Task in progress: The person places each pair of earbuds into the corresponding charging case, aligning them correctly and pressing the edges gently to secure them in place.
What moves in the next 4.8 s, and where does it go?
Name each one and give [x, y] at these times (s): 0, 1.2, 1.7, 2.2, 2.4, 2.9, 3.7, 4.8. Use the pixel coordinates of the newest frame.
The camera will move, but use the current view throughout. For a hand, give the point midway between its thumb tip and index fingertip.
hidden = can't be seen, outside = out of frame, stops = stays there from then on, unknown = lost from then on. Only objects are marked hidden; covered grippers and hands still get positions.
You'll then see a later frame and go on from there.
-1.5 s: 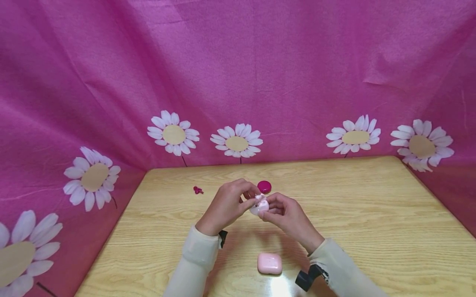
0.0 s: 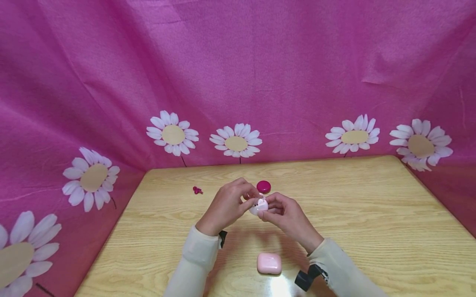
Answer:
round pale pink earbud case: [260, 206] [265, 204] [266, 208] [266, 209] [266, 209] [264, 212] stops
left hand: [261, 198] [254, 197] [257, 201] [261, 203] [262, 205] [264, 209] stops
right hand: [261, 206] [269, 205] [270, 211] [270, 212] [271, 212] [268, 215] [268, 217] [270, 208]

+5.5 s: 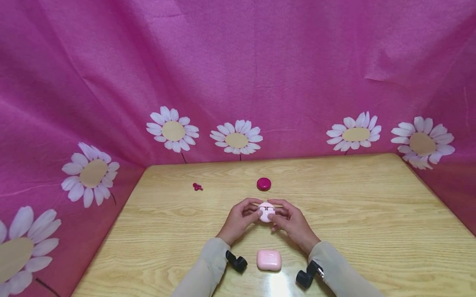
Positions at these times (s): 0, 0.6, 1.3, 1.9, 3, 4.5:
round pale pink earbud case: [266, 212] [266, 213] [267, 216] [266, 218] [266, 225] [266, 225]
left hand: [264, 204] [264, 206] [265, 209] [266, 211] [266, 214] [262, 183]
right hand: [270, 205] [270, 207] [269, 209] [269, 210] [269, 214] [275, 186]

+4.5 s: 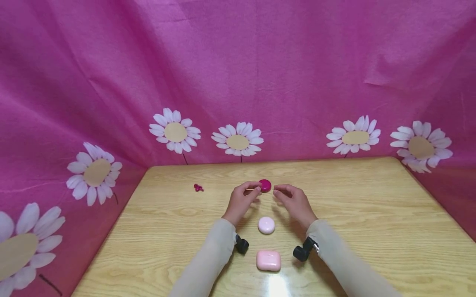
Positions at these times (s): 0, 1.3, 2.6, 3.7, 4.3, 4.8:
round magenta earbud case: [265, 186] [264, 186] [262, 162] [260, 166] stops
left hand: [263, 185] [260, 179] [259, 161] [256, 164] [260, 167] [262, 169]
right hand: [276, 187] [274, 178] [270, 157] [269, 163] [269, 167] [270, 167]

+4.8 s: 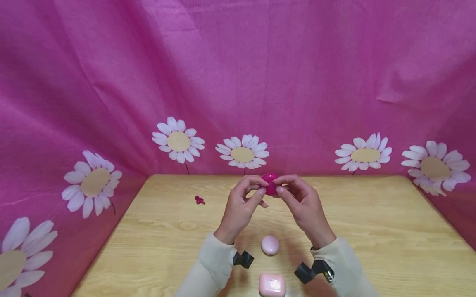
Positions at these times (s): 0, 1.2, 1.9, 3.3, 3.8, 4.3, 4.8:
left hand: [269, 185] [267, 183] [265, 182] [238, 176] [208, 183] [204, 195] [204, 197]

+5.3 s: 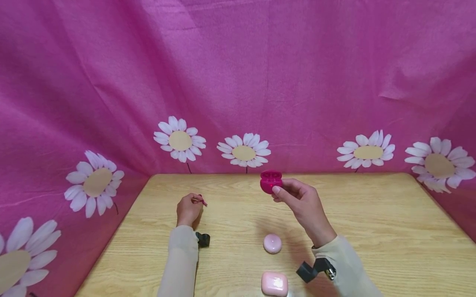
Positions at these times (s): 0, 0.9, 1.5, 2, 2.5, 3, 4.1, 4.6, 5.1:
round magenta earbud case: [271, 182] [271, 183] [270, 183] [269, 184] [267, 186] [264, 188] [260, 190] stops
magenta earbud: [203, 201] [204, 201] [211, 186] [221, 179] [230, 178] [236, 180] [242, 184] [247, 185] [250, 186]
left hand: [207, 199] [210, 201] [217, 186] [227, 178] [235, 177] [241, 179] [246, 182] [251, 183] [253, 184]
right hand: [275, 185] [275, 185] [275, 186] [273, 187] [271, 189] [268, 191] [266, 193] stops

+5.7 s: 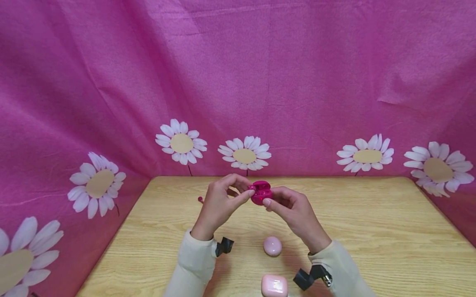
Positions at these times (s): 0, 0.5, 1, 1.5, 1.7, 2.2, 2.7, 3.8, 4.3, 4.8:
left hand: [255, 186] [257, 188] [257, 189] [257, 188] [257, 188] [256, 188] [254, 187] [232, 183] [218, 186] [212, 193]

